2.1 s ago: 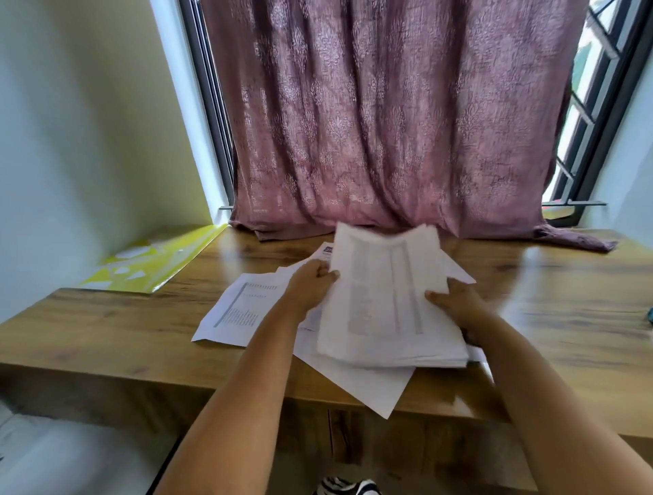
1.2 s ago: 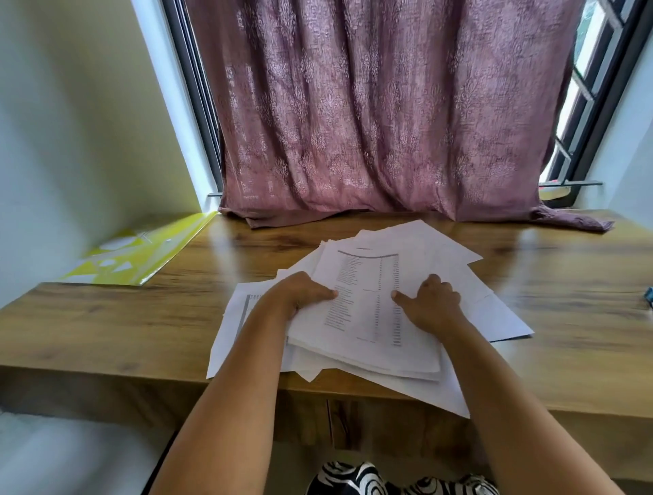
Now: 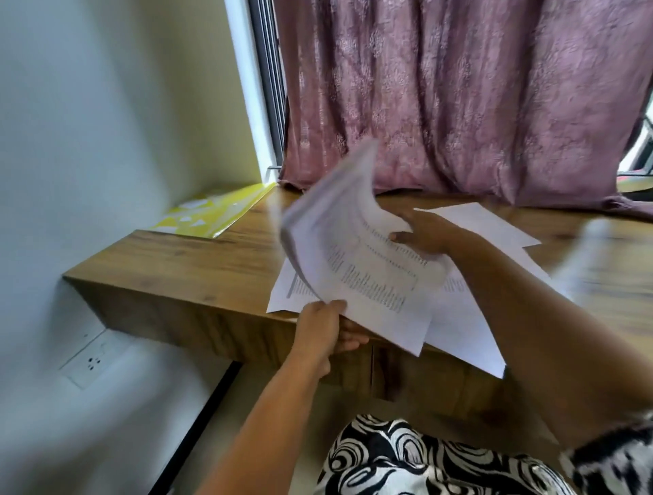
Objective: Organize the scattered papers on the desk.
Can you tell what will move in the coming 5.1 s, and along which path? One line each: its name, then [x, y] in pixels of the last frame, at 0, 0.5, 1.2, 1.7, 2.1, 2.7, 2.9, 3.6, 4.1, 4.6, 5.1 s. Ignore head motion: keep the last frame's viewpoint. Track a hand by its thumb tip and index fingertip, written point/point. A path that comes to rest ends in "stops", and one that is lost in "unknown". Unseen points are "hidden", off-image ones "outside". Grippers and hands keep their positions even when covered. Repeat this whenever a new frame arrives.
stack of white papers: [357, 260] [345, 286] [396, 234] [402, 285] [407, 278] [410, 283] [402, 280] [442, 189] [410, 221] [374, 300] [459, 231]
sheet with columns of figures: [362, 263] [345, 286] [397, 225] [402, 285] [407, 278] [410, 283] [403, 277] [442, 195] [410, 221] [374, 300] [459, 231]
loose sheet with printed list: [291, 291] [291, 291] [409, 346] [380, 352] [405, 359] [405, 359] [405, 359] [405, 359] [405, 359] hidden hidden
left hand: [342, 300]/[350, 301] [330, 311]/[319, 313] [328, 269]/[306, 265] [335, 250]/[311, 250] [363, 251]/[346, 253] [380, 262]/[347, 259] [367, 266]/[353, 263] [391, 180]/[382, 170] [357, 247]/[350, 229] [339, 292]/[329, 286] [402, 309]/[395, 289]
right hand: [384, 231]/[389, 210] [378, 265]/[406, 249] [452, 254]/[451, 245] [456, 292]/[480, 267] [444, 271]/[472, 266] [434, 288]/[453, 267] [435, 282]/[451, 257] [499, 196]/[523, 180] [464, 237]/[472, 219] [394, 297]/[415, 279] [510, 229]/[508, 191]

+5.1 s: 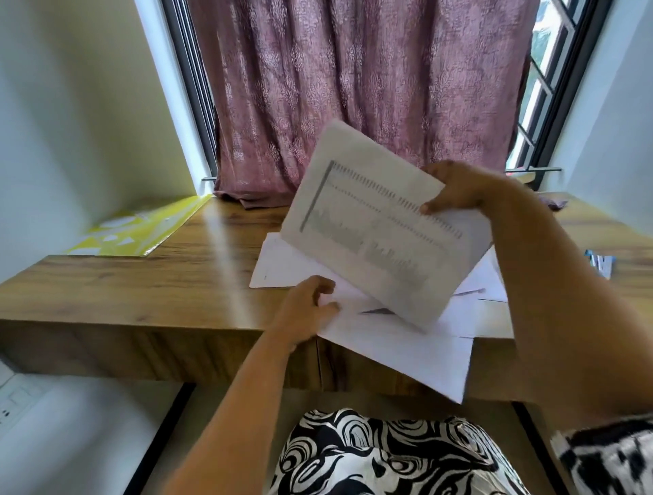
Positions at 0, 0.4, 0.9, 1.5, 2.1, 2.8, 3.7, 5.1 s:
stack of white papers: [383, 225] [383, 264] [400, 275] [390, 284] [382, 294] [386, 193] [387, 238] [426, 211]
sheet with columns of figures: [383, 225] [383, 264] [400, 275] [390, 284] [382, 294] [386, 193] [387, 238] [426, 208]
loose sheet with gray header band: hidden hidden hidden [300, 268] [300, 268] [300, 268] [300, 268] [341, 283]
left hand: [341, 300]/[333, 283] [352, 295]/[323, 265] [296, 255]/[285, 241] [320, 251]/[304, 244] [342, 263]/[329, 257] [351, 239]/[338, 228] [367, 247]/[350, 238] [381, 276]/[370, 281]
right hand: [421, 218]/[418, 187] [415, 256]/[408, 225] [431, 272]/[436, 247] [419, 275]/[434, 250] [400, 273]/[414, 265] [424, 236]/[431, 225] [418, 238]/[421, 226] [463, 239]/[460, 232]

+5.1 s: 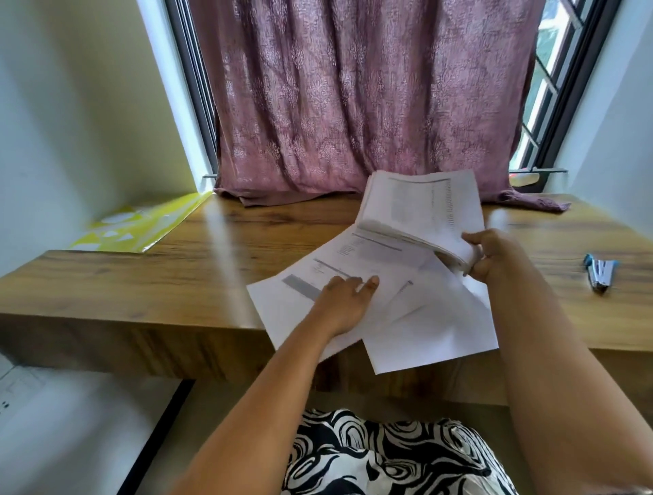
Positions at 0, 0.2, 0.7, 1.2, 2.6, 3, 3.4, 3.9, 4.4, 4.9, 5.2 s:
stack of white papers: [423, 212] [426, 216] [357, 275] [352, 270] [356, 292] [371, 291] [373, 290] [377, 300] [383, 299] [382, 217] [387, 190]
cover sheet with sru logo: hidden hidden hidden hidden [436, 278] [440, 287] [429, 236] [380, 280] [378, 283] [381, 213] [388, 189]
sheet with columns of figures: [423, 209] [426, 213] [357, 275] [352, 270] [356, 289] [371, 288] [373, 285] hidden hidden hidden hidden
left hand: [374, 278]/[364, 282] [321, 273]/[316, 259] [325, 258]/[300, 269] [329, 262]/[314, 266] [330, 287]/[313, 283] [321, 274]/[312, 271] [319, 284]/[323, 267] [323, 270]/[310, 268] [343, 265]/[324, 257] [341, 221]/[332, 213] [354, 197]/[334, 182]
right hand: [460, 241]/[457, 234] [455, 246]/[454, 238] [383, 275]/[387, 267] [376, 272]/[380, 268] [404, 284]/[420, 282] [441, 286]/[464, 290] [480, 215]/[467, 198] [339, 290]/[343, 283] [415, 272]/[429, 273] [428, 231]/[436, 199] [426, 217]/[451, 204]

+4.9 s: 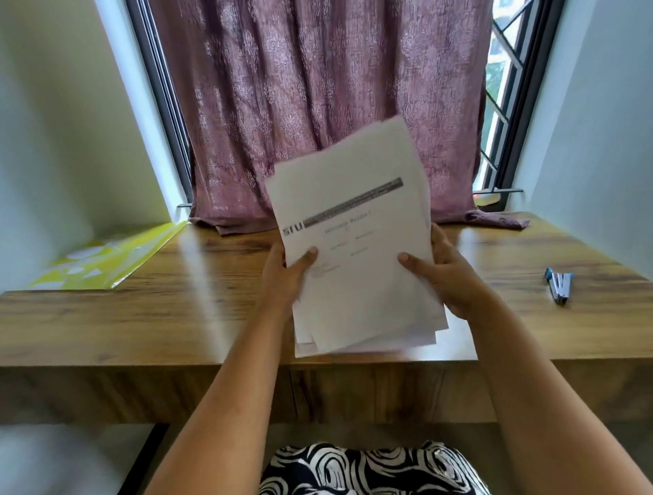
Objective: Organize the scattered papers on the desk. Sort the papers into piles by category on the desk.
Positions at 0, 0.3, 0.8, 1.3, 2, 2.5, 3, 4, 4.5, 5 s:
stack of white papers: [357, 243] [360, 217] [371, 227] [369, 228] [368, 234] [351, 285] [343, 307] [311, 288] stops
cover sheet with sru logo: [355, 240] [360, 217] [372, 227] [370, 228] [370, 234] [353, 283] [345, 304] [210, 265] stops
left hand: [317, 249]/[308, 242] [328, 226]/[308, 212] [331, 219]/[295, 192] [321, 244]/[296, 219] [326, 245]/[309, 236] [314, 280]/[312, 275] [310, 305]/[289, 308] [216, 293]/[193, 286] [199, 288]/[186, 284] [205, 280]/[184, 264]
right hand: [400, 256]/[405, 225] [398, 242]/[420, 229] [428, 222]/[450, 210] [424, 244]/[434, 237] [410, 250]/[426, 249] [409, 284]/[415, 276] [377, 304]/[410, 300] [230, 292]/[236, 275] [222, 287]/[225, 271] [295, 244]/[292, 237]

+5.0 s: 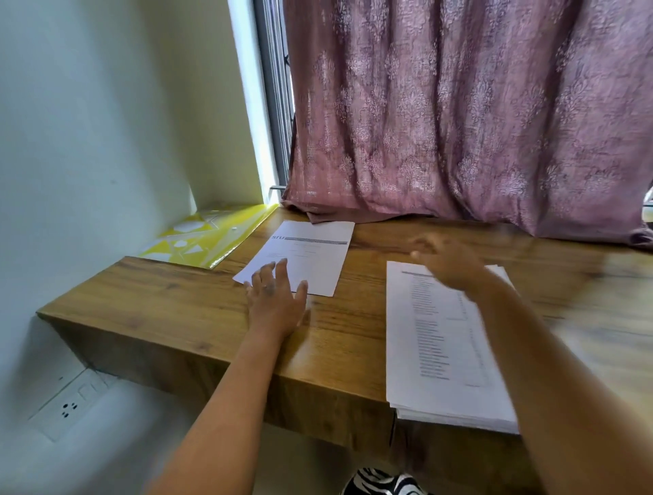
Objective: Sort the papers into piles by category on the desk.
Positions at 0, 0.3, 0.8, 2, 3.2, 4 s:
stack of white papers: [449, 342] [485, 353] [510, 393] [498, 403] stops
sheet with columns of figures: [449, 337] [483, 349] [507, 389] [514, 366] [639, 304] [639, 304]
sheet with text paragraphs: hidden hidden hidden hidden [486, 380] [503, 370]
left hand: [303, 280]/[282, 258] [424, 320]/[394, 303] [427, 355]/[399, 328] [434, 346]/[406, 337] [484, 356]/[457, 314] [426, 353]/[398, 324]
right hand: [411, 254]/[406, 245] [536, 327]/[539, 343] [550, 374]/[564, 369] [581, 364]/[590, 370] [627, 319]/[636, 297] [565, 360]/[588, 358]

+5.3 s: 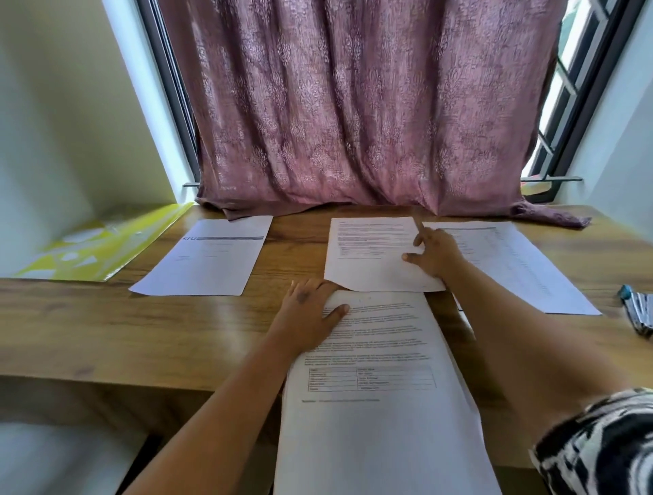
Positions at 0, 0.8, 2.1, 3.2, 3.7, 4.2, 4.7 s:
stack of white papers: [377, 393] [377, 400] [378, 408] [378, 417] [377, 487] [386, 438] [386, 438]
sheet with text paragraphs: [377, 253] [353, 247] hidden hidden hidden hidden hidden
sheet with text and small table: [377, 388] [377, 393] [354, 248] [338, 255] stops
sheet with dark bands headed 2721: hidden hidden [378, 402] [377, 401] [398, 343] [454, 315] [471, 296]
blue and silver stapler: [638, 309] [638, 309] [638, 309] [638, 309] [638, 309] [639, 305] [608, 349]
left hand: [345, 302]/[339, 286] [319, 304]/[301, 281] [324, 296]/[301, 293] [315, 354]/[299, 335] [344, 335]/[304, 299] [405, 312]/[409, 290] [422, 297]/[419, 276]
right hand: [402, 257]/[417, 242] [389, 271]/[391, 267] [389, 251]/[401, 248] [402, 336]/[413, 302] [450, 286]/[473, 258] [606, 323]/[619, 314] [637, 390]/[610, 381]

